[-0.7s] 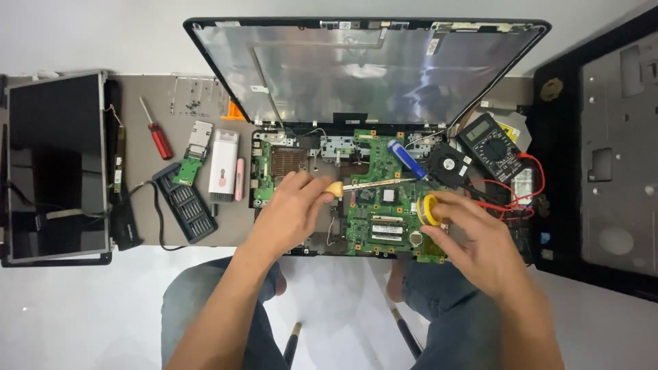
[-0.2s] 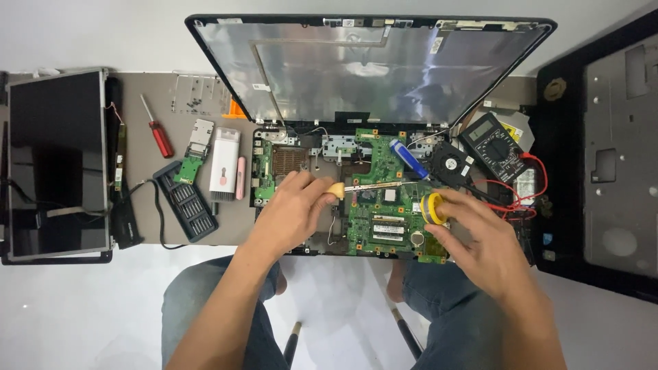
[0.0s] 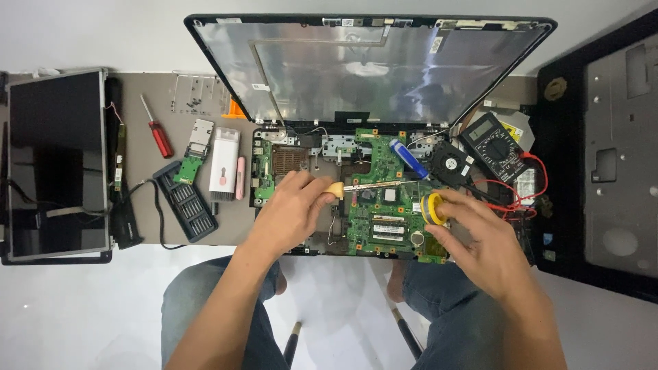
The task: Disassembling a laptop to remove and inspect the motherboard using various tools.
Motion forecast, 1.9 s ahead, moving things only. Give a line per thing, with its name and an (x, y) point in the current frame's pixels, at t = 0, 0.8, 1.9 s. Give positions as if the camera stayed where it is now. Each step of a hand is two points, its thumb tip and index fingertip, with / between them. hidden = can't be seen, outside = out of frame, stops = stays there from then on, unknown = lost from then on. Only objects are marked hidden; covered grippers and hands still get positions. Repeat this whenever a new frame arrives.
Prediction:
soldering iron with yellow handle: (351, 188) (350, 189) (330, 178)
left hand: (332, 195)/(334, 185) (332, 197)/(334, 187) (310, 189)/(313, 173)

